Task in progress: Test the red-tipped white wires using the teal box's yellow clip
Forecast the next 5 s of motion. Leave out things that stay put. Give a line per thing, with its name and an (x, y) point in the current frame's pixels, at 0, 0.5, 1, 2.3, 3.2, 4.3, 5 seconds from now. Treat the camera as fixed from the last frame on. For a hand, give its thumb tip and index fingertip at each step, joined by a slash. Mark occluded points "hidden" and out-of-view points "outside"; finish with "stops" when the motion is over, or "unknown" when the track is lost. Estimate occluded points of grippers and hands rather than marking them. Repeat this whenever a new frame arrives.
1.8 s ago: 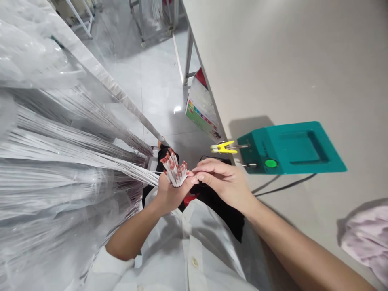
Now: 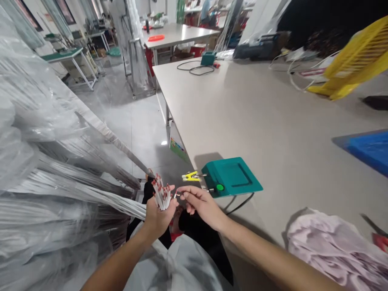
bundle of red-tipped white wires: (162, 197) (167, 194) (171, 178) (171, 181) (177, 180) (161, 191) (163, 189)
left hand: (174, 200)/(173, 188) (176, 200)/(178, 186) (181, 186)/(181, 177) (180, 187)/(177, 177) (184, 186)/(182, 179) (172, 202)/(173, 188) (176, 201)/(176, 199)
right hand: (181, 194)/(178, 192) (190, 190)/(186, 186) (197, 180)/(196, 176) (194, 182)/(190, 171) (195, 182)/(189, 169) (177, 198)/(175, 198) (174, 197)/(175, 204)

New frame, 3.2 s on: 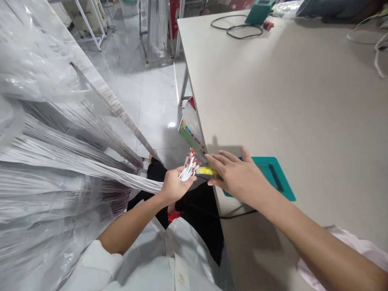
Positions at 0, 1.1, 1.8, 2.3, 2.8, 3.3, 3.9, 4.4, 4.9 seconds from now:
bundle of red-tipped white wires: (189, 169) (169, 180) (172, 177) (172, 181) (179, 185) (163, 179) (170, 183) (174, 187) (177, 192)
left hand: (195, 177)/(194, 168) (182, 194)/(183, 178) (186, 194)/(186, 190) (183, 187)/(185, 186) (184, 201)/(176, 204) (181, 187)/(173, 200) (180, 191)/(177, 201) (181, 193)/(178, 197) (185, 196)/(181, 199)
right hand: (210, 174)/(205, 159) (189, 192)/(186, 191) (185, 189)/(184, 197) (187, 190)/(185, 193) (190, 199)/(185, 199) (200, 190)/(195, 188) (194, 190)/(189, 186) (193, 188)/(190, 190) (203, 182)/(197, 181)

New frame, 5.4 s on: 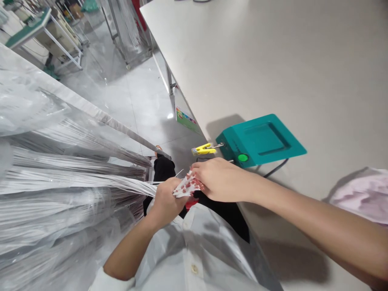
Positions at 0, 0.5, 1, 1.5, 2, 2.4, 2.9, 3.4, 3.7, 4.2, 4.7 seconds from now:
bundle of red-tipped white wires: (186, 187) (171, 182) (155, 175) (156, 174) (164, 178) (161, 175) (158, 173) (155, 173) (157, 175) (148, 177) (161, 178)
left hand: (189, 191)/(186, 195) (184, 185)/(183, 186) (177, 181)/(177, 183) (177, 178)/(178, 180) (183, 182)/(183, 187) (180, 179)/(180, 184) (178, 177)/(178, 183) (175, 174)/(177, 179) (178, 179)/(178, 183) (170, 182)/(173, 188) (179, 180)/(182, 186)
right hand: (201, 181)/(200, 184) (193, 168)/(191, 172) (181, 178)/(182, 178) (189, 167)/(185, 167) (188, 177)/(190, 182) (192, 176)/(189, 177) (194, 177)/(189, 179) (191, 175)/(185, 173) (183, 177)/(179, 181) (174, 180)/(171, 181) (184, 175)/(178, 177)

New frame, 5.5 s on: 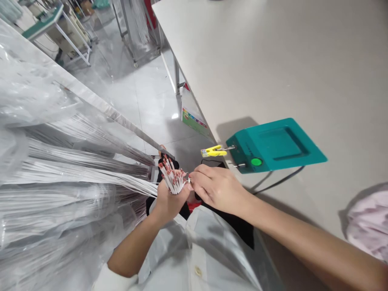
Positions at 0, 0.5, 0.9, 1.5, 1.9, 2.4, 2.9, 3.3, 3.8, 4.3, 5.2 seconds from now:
bundle of red-tipped white wires: (174, 181) (177, 184) (178, 184) (184, 175) (180, 156) (190, 155) (188, 156) (176, 161) (177, 169) (175, 164) (177, 169)
left hand: (189, 184)/(186, 175) (195, 187)/(193, 174) (197, 188)/(194, 176) (199, 181)/(200, 170) (197, 160)/(195, 149) (202, 161)/(200, 149) (199, 163)/(198, 152) (192, 166)/(189, 152) (198, 183)/(197, 160) (191, 170)/(188, 163) (191, 169)/(194, 170)
right hand: (195, 181)/(192, 183) (196, 178)/(199, 191) (205, 182)/(209, 190) (218, 172)/(212, 174) (222, 150)/(222, 151) (217, 151)/(226, 153) (217, 158)/(211, 141) (212, 165)/(205, 157) (200, 179)/(198, 175) (204, 164)/(201, 159) (197, 174)/(191, 176)

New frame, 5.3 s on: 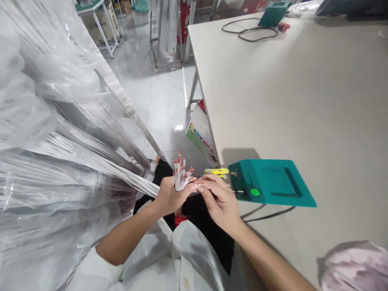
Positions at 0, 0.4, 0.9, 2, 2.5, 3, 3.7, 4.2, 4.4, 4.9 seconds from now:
bundle of red-tipped white wires: (181, 179) (184, 183) (183, 182) (173, 178) (178, 182) (183, 185) (187, 191) (186, 189) stops
left hand: (198, 184)/(198, 185) (193, 187)/(193, 188) (196, 198)/(186, 203) (189, 185)/(186, 197) (189, 187)/(189, 195) (188, 189)/(187, 192) (189, 194)/(187, 196) stops
right hand: (202, 188)/(195, 187) (201, 189)/(196, 186) (202, 196)/(195, 200) (204, 184)/(200, 184) (200, 188)/(197, 186) (203, 181)/(202, 179) (201, 187)/(197, 189) (203, 187)/(197, 188) (201, 191)/(199, 190) (202, 192)/(200, 189)

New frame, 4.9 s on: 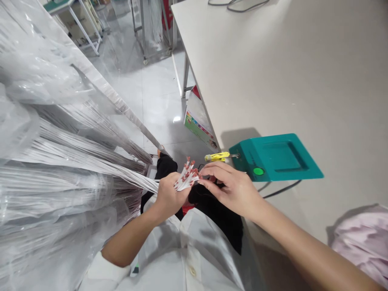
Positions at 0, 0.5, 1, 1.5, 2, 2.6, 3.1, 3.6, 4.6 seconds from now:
bundle of red-tipped white wires: (186, 178) (186, 176) (182, 174) (184, 176) (175, 171) (178, 175) (186, 181) (185, 178) (177, 180)
right hand: (203, 179)/(201, 177) (202, 180)/(198, 179) (204, 177)/(198, 175) (201, 178)/(197, 178) (202, 183)/(197, 184) (195, 175)/(194, 176) (197, 170)/(203, 185) (193, 177)/(195, 181) (191, 173)/(193, 177)

